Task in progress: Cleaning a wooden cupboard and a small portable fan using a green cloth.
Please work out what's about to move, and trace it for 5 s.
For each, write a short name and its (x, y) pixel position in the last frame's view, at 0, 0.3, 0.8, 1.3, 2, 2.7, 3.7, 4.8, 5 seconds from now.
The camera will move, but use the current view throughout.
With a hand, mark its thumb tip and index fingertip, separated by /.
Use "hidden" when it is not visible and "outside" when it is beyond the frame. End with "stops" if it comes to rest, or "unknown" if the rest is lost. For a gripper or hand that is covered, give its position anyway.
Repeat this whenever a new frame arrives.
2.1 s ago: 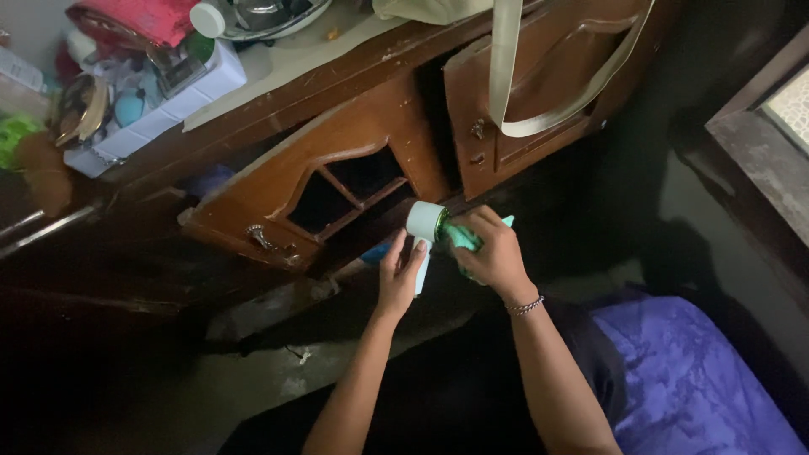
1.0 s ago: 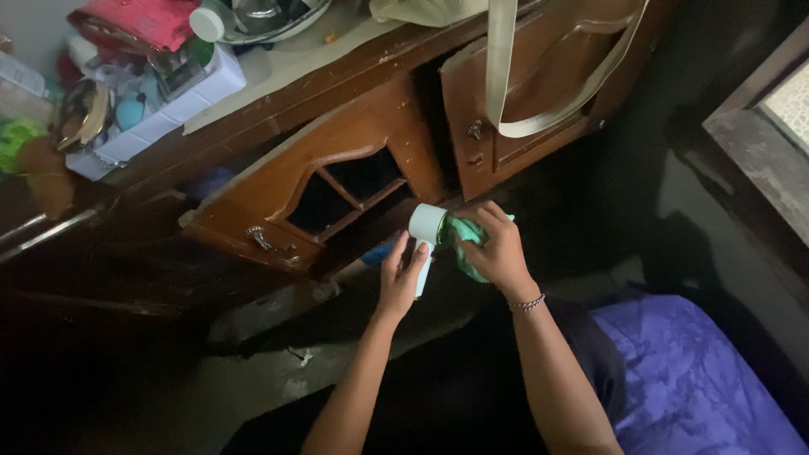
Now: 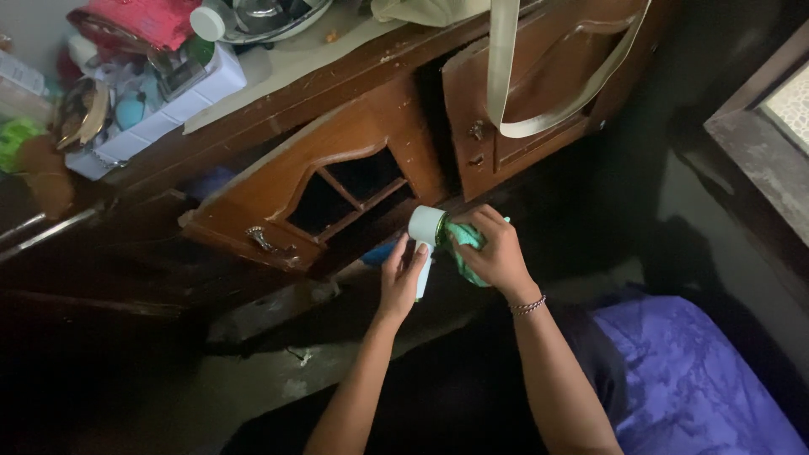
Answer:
green cloth: (466, 244) (463, 246) (459, 250) (467, 242) (468, 236) (450, 260) (446, 269) (455, 261) (457, 259)
left hand: (422, 247)/(410, 232) (419, 250)/(409, 234) (402, 250)/(412, 239) (404, 247)/(415, 233) (437, 254)/(421, 238) (427, 253)/(401, 217) (428, 264)/(417, 226) (431, 267)/(429, 234) (431, 267)/(429, 234)
right hand: (454, 243)/(455, 220) (451, 246)/(449, 222) (449, 240)/(446, 220) (464, 225)/(462, 209) (465, 228)/(458, 210) (445, 252)/(438, 233) (441, 247)/(443, 230) (452, 234)/(453, 219) (451, 233)/(452, 218)

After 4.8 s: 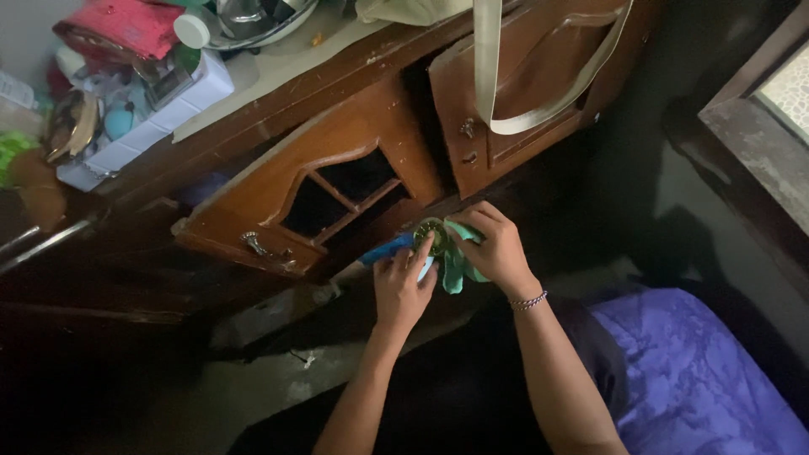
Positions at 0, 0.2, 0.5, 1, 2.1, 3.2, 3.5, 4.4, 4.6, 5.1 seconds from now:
left hand: (432, 266)/(428, 233) (432, 267)/(428, 234) (423, 260)/(415, 224) (424, 252)/(404, 217) (424, 263)/(420, 229) (419, 256)/(424, 248) (441, 268)/(432, 257) (419, 265)/(410, 239) (423, 268)/(412, 240) (431, 268)/(420, 241)
right hand: (452, 233)/(452, 218) (451, 232)/(451, 217) (443, 243)/(442, 226) (452, 257)/(442, 238) (456, 228)/(453, 215) (449, 223)/(453, 215) (450, 223)/(454, 216) (444, 245)/(442, 230) (446, 240)/(447, 223) (467, 218)/(467, 208)

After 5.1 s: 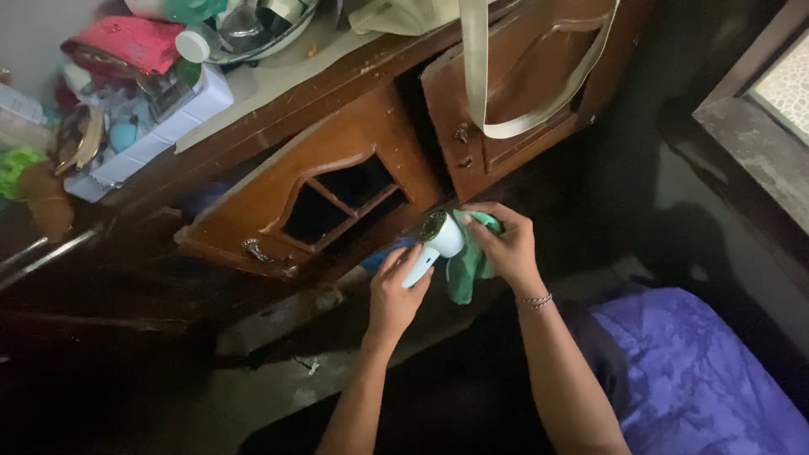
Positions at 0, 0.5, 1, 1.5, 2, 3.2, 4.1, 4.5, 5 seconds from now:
small portable fan: (436, 244) (424, 237) (411, 234) (424, 229) (423, 230) (424, 229) (420, 233) stops
green cloth: (468, 259) (456, 252) (444, 263) (449, 274) (453, 286) (449, 279) (441, 277) (438, 281) (438, 285)
left hand: (431, 270)/(419, 243) (426, 262)/(413, 241) (414, 251)/(421, 246) (432, 262)/(421, 235) (440, 271)/(411, 230) (445, 271)/(410, 230) (441, 271)/(409, 233) (435, 269)/(405, 232) (431, 265)/(403, 234)
right hand: (465, 220)/(465, 210) (459, 227)/(452, 205) (446, 249)/(436, 225) (444, 259)/(431, 237) (443, 270)/(426, 247) (442, 257)/(431, 237) (435, 256)/(428, 238) (434, 264)/(423, 244) (430, 264)/(420, 246)

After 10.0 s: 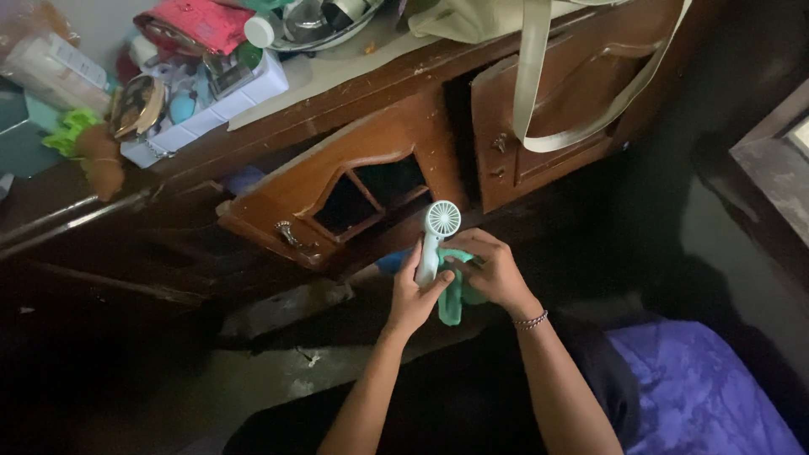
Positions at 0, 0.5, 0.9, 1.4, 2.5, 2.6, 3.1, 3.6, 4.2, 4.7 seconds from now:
green cloth: (455, 286) (455, 285) (457, 289) (455, 287) (455, 292) (451, 287) (452, 287) (454, 290) (457, 282) (465, 272)
right hand: (449, 266)/(441, 246) (450, 267)/(442, 248) (452, 270)/(441, 251) (450, 270)/(441, 250) (448, 271)/(441, 251) (448, 265)/(443, 248) (452, 265)/(443, 246) (449, 268)/(441, 250) (461, 260)/(457, 240) (471, 254)/(465, 232)

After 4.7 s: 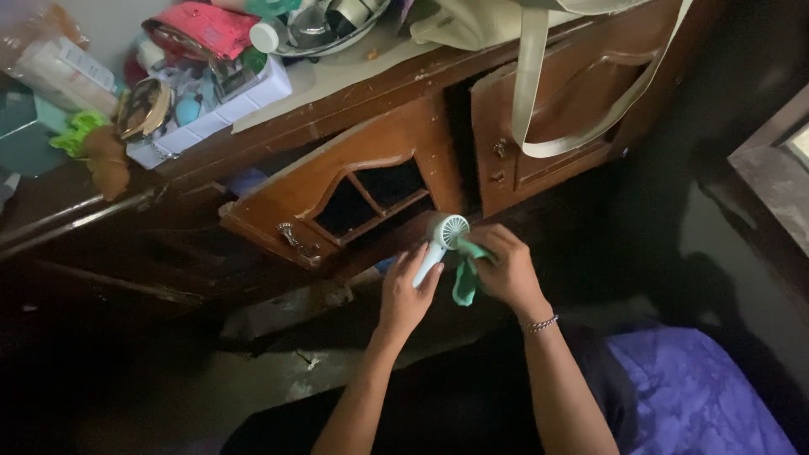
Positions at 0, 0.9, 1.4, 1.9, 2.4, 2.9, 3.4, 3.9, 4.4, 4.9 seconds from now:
green cloth: (466, 273) (474, 279) (474, 282) (472, 286) (478, 269) (469, 275) (460, 281) (460, 284) (462, 295) (477, 266)
left hand: (441, 265)/(426, 244) (444, 270)/(432, 248) (439, 269)/(428, 247) (438, 267)/(425, 245) (443, 272)/(430, 250) (443, 272)/(431, 251) (440, 272)/(428, 251) (436, 272)/(423, 251) (437, 281)/(426, 264) (433, 274)/(428, 259)
right hand: (473, 255)/(467, 234) (470, 252)/(471, 233) (465, 259)/(462, 238) (460, 262)/(455, 243) (476, 244)/(480, 227) (474, 252)/(475, 233) (469, 256)/(468, 237) (463, 263)/(458, 242) (453, 273)/(446, 254) (473, 243)/(472, 224)

